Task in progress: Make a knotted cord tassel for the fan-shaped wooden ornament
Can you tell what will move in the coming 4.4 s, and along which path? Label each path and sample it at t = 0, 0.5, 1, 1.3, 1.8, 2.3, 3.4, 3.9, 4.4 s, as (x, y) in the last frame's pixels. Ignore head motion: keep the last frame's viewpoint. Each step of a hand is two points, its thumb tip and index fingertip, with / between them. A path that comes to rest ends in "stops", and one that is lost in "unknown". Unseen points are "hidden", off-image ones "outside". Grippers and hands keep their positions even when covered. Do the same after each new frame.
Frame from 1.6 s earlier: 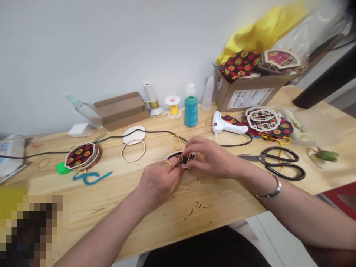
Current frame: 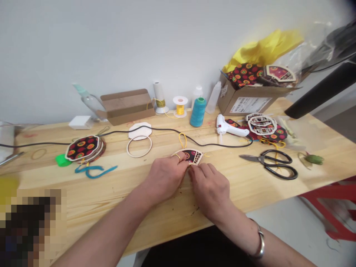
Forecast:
looped yellow cord: (183, 142) (183, 142) (184, 143) (184, 142) (184, 143) (184, 142) (185, 141) (179, 140) (176, 140)
left hand: (185, 166)/(187, 167) (185, 167)/(189, 165) (185, 167)/(189, 166) (184, 168)/(188, 167) (185, 166)/(190, 163) (185, 167)/(191, 164) (191, 168)/(193, 164) (188, 162)/(190, 160) (188, 160)/(189, 158)
right hand: (196, 171)/(193, 173) (194, 168)/(192, 171) (197, 170)/(194, 173) (196, 169)/(194, 172) (196, 171)/(194, 173) (197, 170)/(195, 173) (197, 144)/(194, 149) (196, 157)/(195, 160) (193, 155)/(194, 158)

